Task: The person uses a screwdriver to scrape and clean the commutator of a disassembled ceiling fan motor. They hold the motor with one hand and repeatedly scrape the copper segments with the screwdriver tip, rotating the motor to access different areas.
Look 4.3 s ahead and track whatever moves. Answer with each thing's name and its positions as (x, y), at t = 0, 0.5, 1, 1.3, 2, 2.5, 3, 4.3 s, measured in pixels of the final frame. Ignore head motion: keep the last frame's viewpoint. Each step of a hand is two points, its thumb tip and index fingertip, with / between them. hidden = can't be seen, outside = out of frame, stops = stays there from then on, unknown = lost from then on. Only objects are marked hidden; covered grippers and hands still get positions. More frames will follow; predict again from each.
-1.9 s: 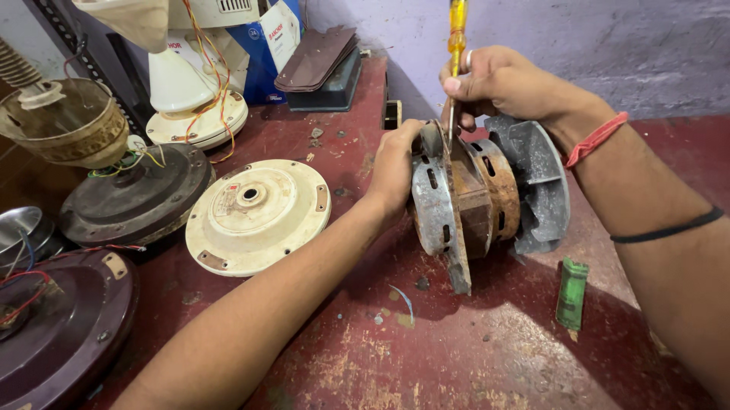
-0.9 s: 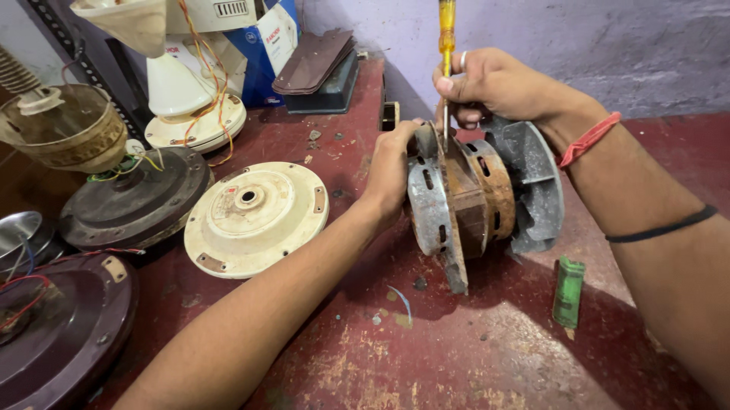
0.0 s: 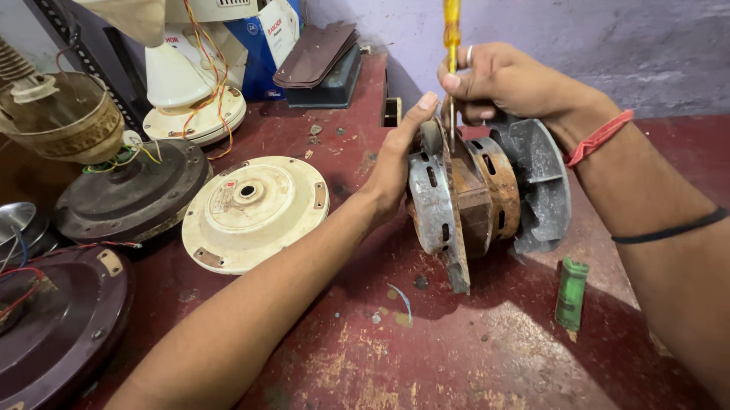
yellow-handled screwdriver: (453, 55) (454, 54) (450, 46) (461, 38) (463, 39) (462, 37) (458, 41) (447, 46)
left hand: (426, 100)/(459, 131) (434, 115)/(459, 136) (426, 115)/(455, 131) stops

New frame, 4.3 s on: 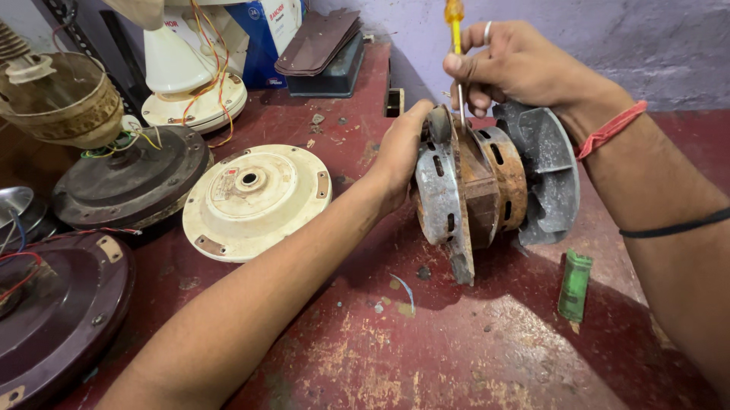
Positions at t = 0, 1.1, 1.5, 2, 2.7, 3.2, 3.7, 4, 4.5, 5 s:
yellow-handled screwdriver: (456, 34) outside (616, 48) (639, 222) (472, 38) (478, 31) (480, 22) (472, 27) (452, 27) (464, 30)
right hand: (449, 65)/(452, 73) outside outside (554, 187)/(554, 184) (455, 73)/(461, 90) (459, 66)/(463, 81) (458, 58)/(464, 72) (454, 55)/(462, 63) (445, 64)/(443, 63) (446, 67)/(457, 74)

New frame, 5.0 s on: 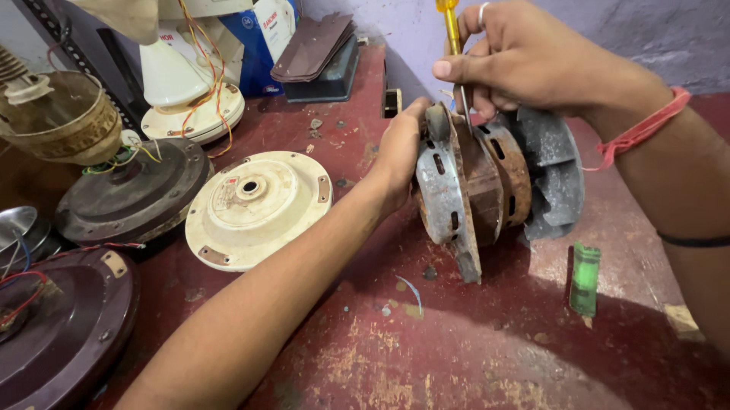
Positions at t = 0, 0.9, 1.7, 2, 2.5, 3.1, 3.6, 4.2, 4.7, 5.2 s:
yellow-handled screwdriver: (453, 30) (461, 15) (453, 24) (449, 24) (449, 30) (455, 32) (453, 36) (457, 32) (447, 45) (446, 43)
right hand: (437, 67)/(448, 72) (442, 59)/(449, 68) (441, 64)/(443, 72) (442, 68)/(442, 75) (439, 69)/(440, 78) (443, 63)/(451, 77) (440, 73)/(450, 83) (442, 75)/(450, 85) stops

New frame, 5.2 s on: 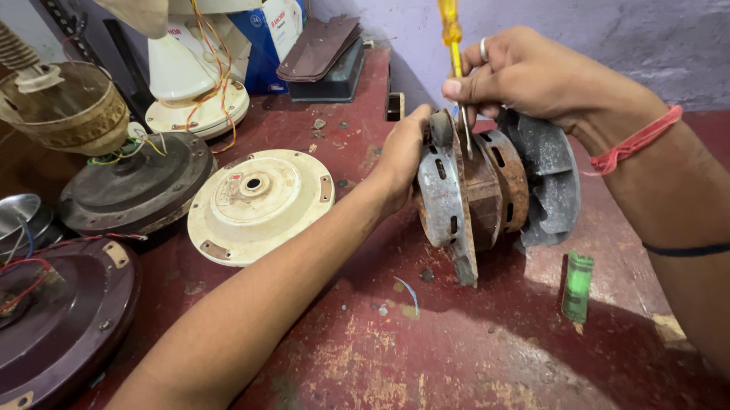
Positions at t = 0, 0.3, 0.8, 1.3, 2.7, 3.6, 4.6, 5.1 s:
yellow-handled screwdriver: (455, 52) (453, 56) (454, 57) (456, 54) (452, 58) (454, 56) (483, 31) (554, 4)
right hand: (446, 88)/(452, 97) (446, 89)/(451, 100) (445, 89)/(452, 102) (446, 87)/(450, 96) (445, 100)/(436, 100) (447, 99)/(443, 103) (465, 51)/(476, 68) outside/(593, 10)

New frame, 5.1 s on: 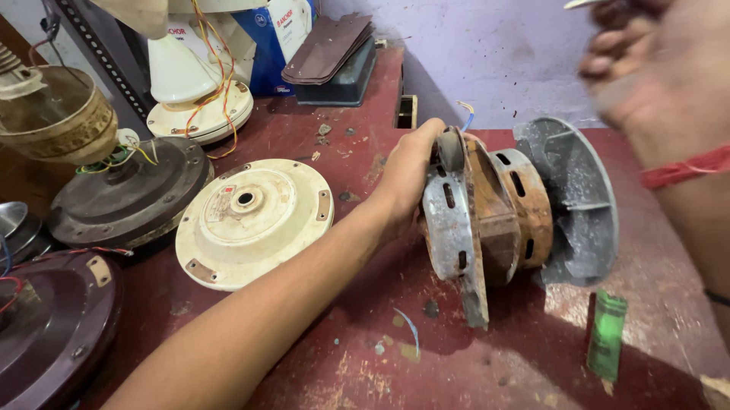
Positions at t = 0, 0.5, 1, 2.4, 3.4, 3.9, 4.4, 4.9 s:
yellow-handled screwdriver: (593, 3) (630, 27) (720, 85) (503, 65) (503, 63) (502, 63) (503, 63) (498, 72)
right hand: outside/(640, 12) outside (624, 108)/(594, 140) (479, 129)/(489, 126) (481, 131)/(491, 129) (483, 135)/(491, 130) (482, 137)/(496, 135) (482, 140)/(498, 132)

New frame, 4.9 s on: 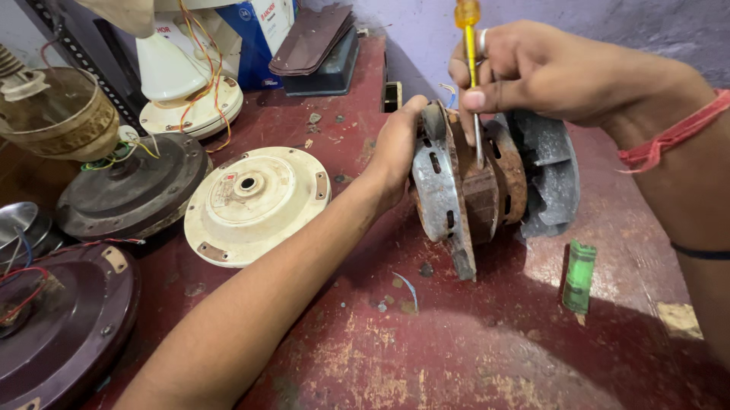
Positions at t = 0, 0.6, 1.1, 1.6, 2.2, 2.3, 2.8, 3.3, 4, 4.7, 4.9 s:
yellow-handled screwdriver: (470, 43) (472, 39) (470, 37) (460, 43) (460, 34) (465, 33) (474, 33) (462, 35) (458, 44) outside outside
left hand: (424, 96)/(456, 117) (420, 98)/(456, 114) (423, 100)/(456, 117) (423, 99)/(457, 120) (424, 100)/(456, 119) (425, 101)/(455, 120) (423, 103)/(455, 118) (421, 102)/(458, 121) (427, 103)/(458, 118) (437, 89)/(464, 110) (444, 93)/(479, 110)
right hand: (460, 106)/(474, 98) (463, 103)/(471, 99) (457, 96)/(467, 96) (454, 101)/(454, 92) (451, 94)/(449, 70) (453, 96)/(452, 72) (464, 89)/(451, 77) (454, 99)/(449, 79) (451, 107)/(444, 86) (471, 54)/(482, 40) (533, 4)/(558, 5)

